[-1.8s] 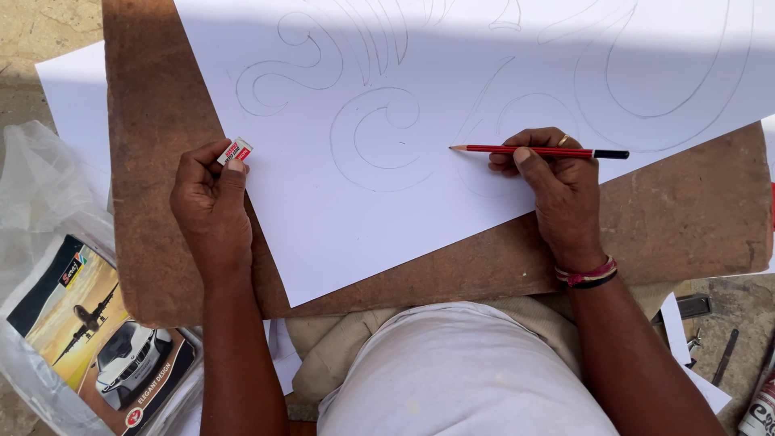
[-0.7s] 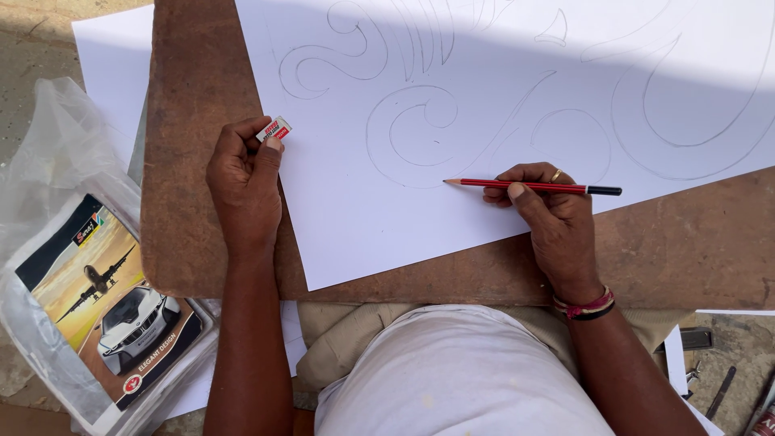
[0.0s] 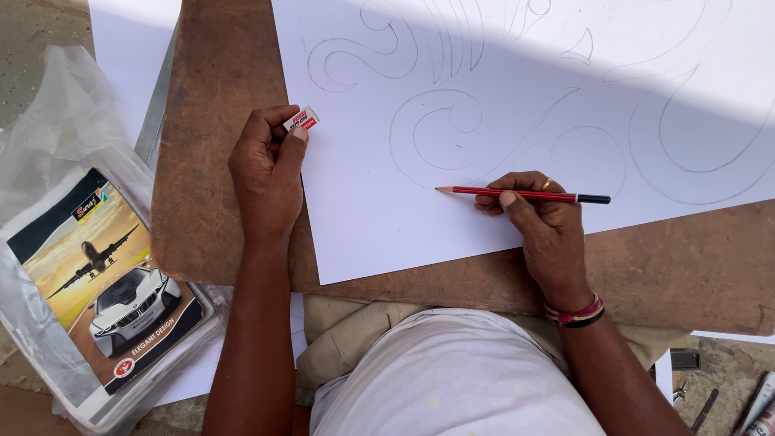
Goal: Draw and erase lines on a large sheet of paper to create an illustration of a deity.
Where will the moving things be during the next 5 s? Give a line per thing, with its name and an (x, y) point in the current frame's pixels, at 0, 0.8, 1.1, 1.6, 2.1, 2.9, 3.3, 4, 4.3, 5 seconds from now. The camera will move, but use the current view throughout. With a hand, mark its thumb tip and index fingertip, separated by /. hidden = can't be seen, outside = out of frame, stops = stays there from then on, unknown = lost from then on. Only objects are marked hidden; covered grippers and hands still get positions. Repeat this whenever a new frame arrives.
red and black pencil: (523, 194) (506, 187) (501, 183) (426, 285) (578, 166) (580, 168) (579, 174) (637, 141) (634, 137) (626, 138)
small eraser in red and white sleeve: (302, 121) (306, 120) (307, 122) (298, 127) (494, 166) (512, 158) (360, 172) (543, 118) (554, 92) (545, 94)
left hand: (302, 128)/(300, 115) (306, 129)/(303, 115) (307, 129)/(304, 115) (299, 136)/(298, 121) (484, 170)/(492, 153) (496, 160)/(503, 151) (357, 182)/(358, 165) (537, 118)/(536, 108) (546, 90)/(553, 76) (540, 92)/(545, 82)
right hand: (508, 193)/(494, 189) (491, 186)/(478, 182) (486, 181)/(473, 177) (406, 309)/(398, 282) (534, 192)/(555, 158) (537, 195)/(556, 169) (536, 206)/(554, 176) (581, 171)/(609, 134) (581, 169)/(606, 135) (576, 168)/(602, 142)

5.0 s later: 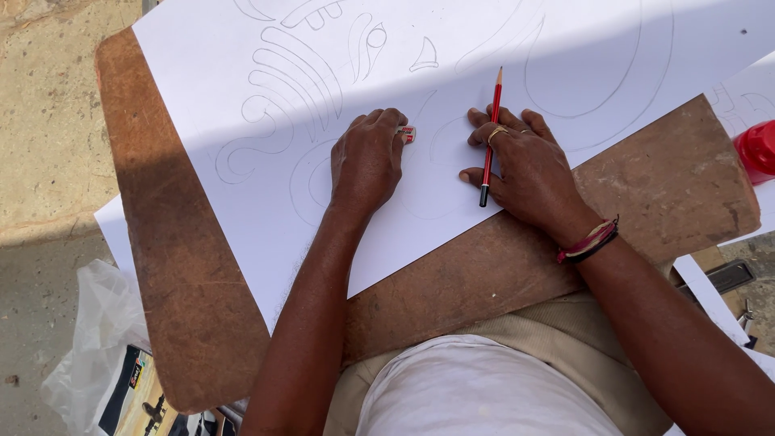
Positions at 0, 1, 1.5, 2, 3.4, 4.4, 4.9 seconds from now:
red and black pencil: (492, 137) hidden hidden hidden (368, 159) (376, 162) (380, 202)
small eraser in red and white sleeve: (406, 134) (226, 243) (224, 209) (250, 160) (340, 236) (344, 248) (252, 253)
large white sheet with deity sketch: (418, 103) (404, 122) (419, 133) (454, 178) (439, 160) stops
left hand: (401, 135)/(401, 125) (225, 252)/(220, 241) (219, 215)/(217, 203) (251, 169)/(245, 158) (337, 241)/(324, 235) (345, 254)/(336, 248) (246, 258)/(240, 247)

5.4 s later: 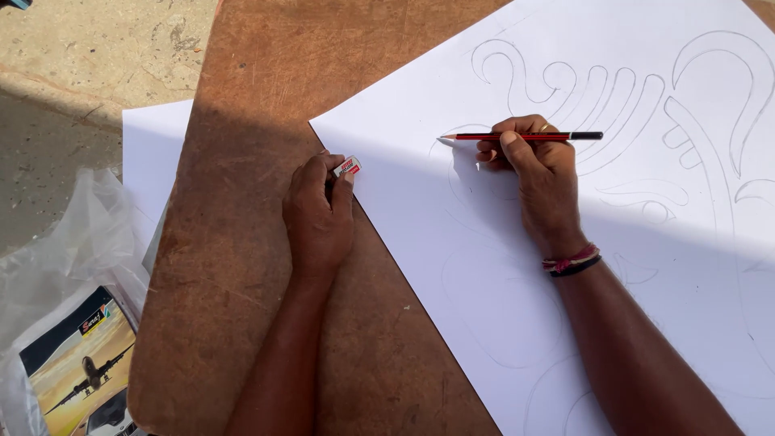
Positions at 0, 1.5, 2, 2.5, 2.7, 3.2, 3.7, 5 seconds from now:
red and black pencil: (521, 137) (516, 152) (520, 159) (530, 169) (535, 172) (552, 180) (571, 190) (565, 391)
small eraser in red and white sleeve: (348, 167) (355, 169) (355, 167) (356, 163) (356, 163) (357, 160) (358, 161) (354, 115)
large white sheet with deity sketch: (593, 212) (593, 212) (593, 212) (593, 212) (593, 212) (593, 212) (593, 212) (635, 238)
left hand: (346, 179)/(340, 163) (353, 176)/(343, 156) (354, 175)/(345, 155) (354, 174)/(347, 154) (353, 172)/(349, 154) (356, 168)/(349, 152) (357, 168)/(352, 155) (352, 118)/(348, 108)
right hand: (510, 135)/(495, 138) (498, 151)/(487, 158) (503, 160)/(491, 166) (511, 173)/(500, 179) (516, 178)/(504, 181) (534, 188)/(521, 190) (551, 200)/(537, 202) (538, 408)/(534, 377)

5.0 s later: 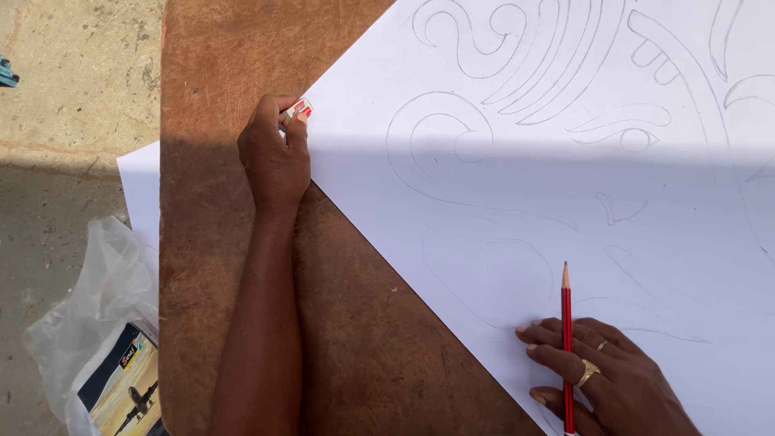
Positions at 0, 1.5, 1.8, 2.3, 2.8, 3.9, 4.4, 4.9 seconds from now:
red and black pencil: (567, 351) (737, 124) (721, 127) (716, 133) (706, 150) (677, 203) (677, 216) (671, 225)
small eraser in red and white sleeve: (299, 110) (390, 275) (393, 276) (397, 275) (399, 272) stops
large white sheet with deity sketch: (581, 188) (659, 186) stops
left hand: (297, 114)/(292, 104) (388, 286)/(383, 269) (392, 285)/(388, 270) (396, 282)/(392, 268) (398, 280)/(394, 266) (401, 279)/(395, 265) stops
right hand: (541, 373)/(533, 343) (718, 116)/(700, 112) (706, 117)/(687, 113) (697, 125)/(678, 123) (686, 145)/(667, 143) (653, 201)/(635, 196) (654, 213)/(636, 207) (648, 221)/(630, 215)

